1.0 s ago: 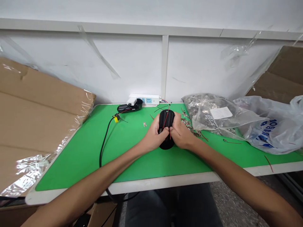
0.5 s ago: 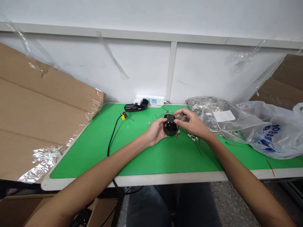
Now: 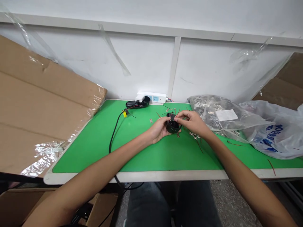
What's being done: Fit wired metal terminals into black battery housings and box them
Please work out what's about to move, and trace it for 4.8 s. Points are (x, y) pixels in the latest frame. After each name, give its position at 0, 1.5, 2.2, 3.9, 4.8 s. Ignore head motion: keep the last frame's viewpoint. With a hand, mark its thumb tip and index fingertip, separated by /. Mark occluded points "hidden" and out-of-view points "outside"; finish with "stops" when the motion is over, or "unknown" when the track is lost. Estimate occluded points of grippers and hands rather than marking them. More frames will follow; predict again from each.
black battery housing: (172, 124) (171, 122) (175, 122) (188, 120) hidden
left hand: (172, 119)/(176, 119) (176, 117)/(176, 113) (181, 123)/(178, 111) (174, 112)/(176, 126) unknown
right hand: (175, 119)/(175, 120) (182, 110)/(181, 109) (184, 109)/(168, 117) (196, 114)/(196, 101) (188, 110)/(198, 97)

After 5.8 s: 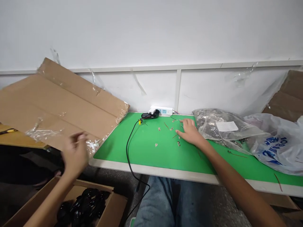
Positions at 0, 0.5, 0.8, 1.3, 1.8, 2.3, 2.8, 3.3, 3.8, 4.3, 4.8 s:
black battery housing: (151, 115) (150, 114) (168, 113) (177, 116) (179, 119) (175, 120) (168, 114) (173, 116) (176, 112) stops
right hand: (177, 130)/(180, 122) (174, 129)/(175, 122) (173, 127)/(178, 114) (177, 120)/(177, 121) (177, 120)/(177, 124) (177, 132)/(179, 133) (178, 143)/(177, 142) (179, 122)/(180, 118) (177, 123)/(180, 124) (181, 121)/(183, 117) (180, 118)/(183, 121)

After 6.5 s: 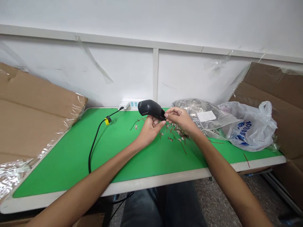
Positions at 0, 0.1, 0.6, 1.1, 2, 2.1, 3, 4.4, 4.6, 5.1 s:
black battery housing: (151, 109) (150, 110) (153, 113) (155, 115) (154, 113) (153, 109) (150, 109) (153, 110) (153, 110) (156, 108)
left hand: (168, 122)/(163, 111) (168, 122)/(164, 113) (169, 124)/(166, 116) (169, 125)/(167, 117) (170, 125)/(166, 115) (170, 124)/(166, 115) (162, 120)/(159, 111) (162, 125)/(160, 112) (161, 124)/(158, 112) (158, 123)/(160, 115)
right hand: (164, 115)/(166, 115) (165, 115)/(166, 114) (166, 117)/(168, 113) (167, 119)/(167, 114) (167, 119)/(168, 113) (167, 118)/(169, 113) (165, 120)/(161, 116) (162, 125)/(162, 111) (163, 120)/(163, 116) (158, 120)/(163, 119)

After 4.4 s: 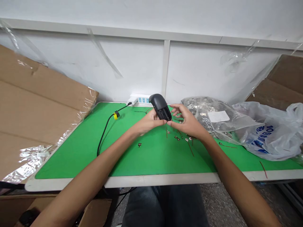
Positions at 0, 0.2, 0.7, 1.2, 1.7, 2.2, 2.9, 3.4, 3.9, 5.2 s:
black battery housing: (160, 107) (160, 107) (164, 105) (166, 102) (166, 105) (168, 102) (171, 103) (170, 104) (172, 108) (153, 109)
right hand: (169, 122)/(169, 108) (170, 118)/(170, 113) (166, 117)/(171, 117) (167, 115)/(172, 115) (166, 116)/(171, 117) (172, 118)/(172, 119) (173, 120)/(172, 118) (172, 119)/(170, 119) (176, 110)/(179, 118) (186, 133)/(185, 130)

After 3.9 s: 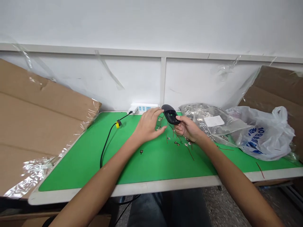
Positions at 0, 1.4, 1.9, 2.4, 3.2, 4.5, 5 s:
black battery housing: (171, 115) (154, 117) (155, 118) (156, 118) hidden (163, 120) (163, 120)
metal terminal with red wire: hidden hidden (181, 128) (182, 129) (173, 128) (175, 129) (176, 130)
left hand: (166, 127)/(164, 113) (160, 122)/(158, 118) (161, 123)/(159, 119) (161, 123)/(159, 120) unknown
right hand: (175, 117)/(178, 124) (185, 138)/(185, 135) (184, 132)/(184, 133) (184, 135)/(189, 137) (175, 134)/(175, 135) stops

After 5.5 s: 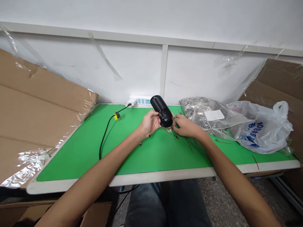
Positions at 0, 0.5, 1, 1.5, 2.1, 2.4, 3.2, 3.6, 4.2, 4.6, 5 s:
black battery housing: (162, 111) (162, 111) (161, 111) (159, 110) (157, 109) (159, 109) (168, 113) (168, 114) (171, 115) (166, 117) (166, 117)
metal terminal with red wire: (173, 126) (173, 126) (172, 122) (173, 120) (171, 121) (173, 120) (171, 114) (171, 115) (174, 115) (170, 117) hidden
right hand: (174, 127)/(175, 128) (173, 125)/(172, 126) (171, 123)/(172, 123) (174, 117)/(176, 115) (172, 120)/(174, 117) (172, 116)/(173, 118) (171, 114)/(173, 110) (171, 114)/(174, 111) (174, 114)/(175, 109) (172, 117)/(171, 110) (172, 117)/(171, 109)

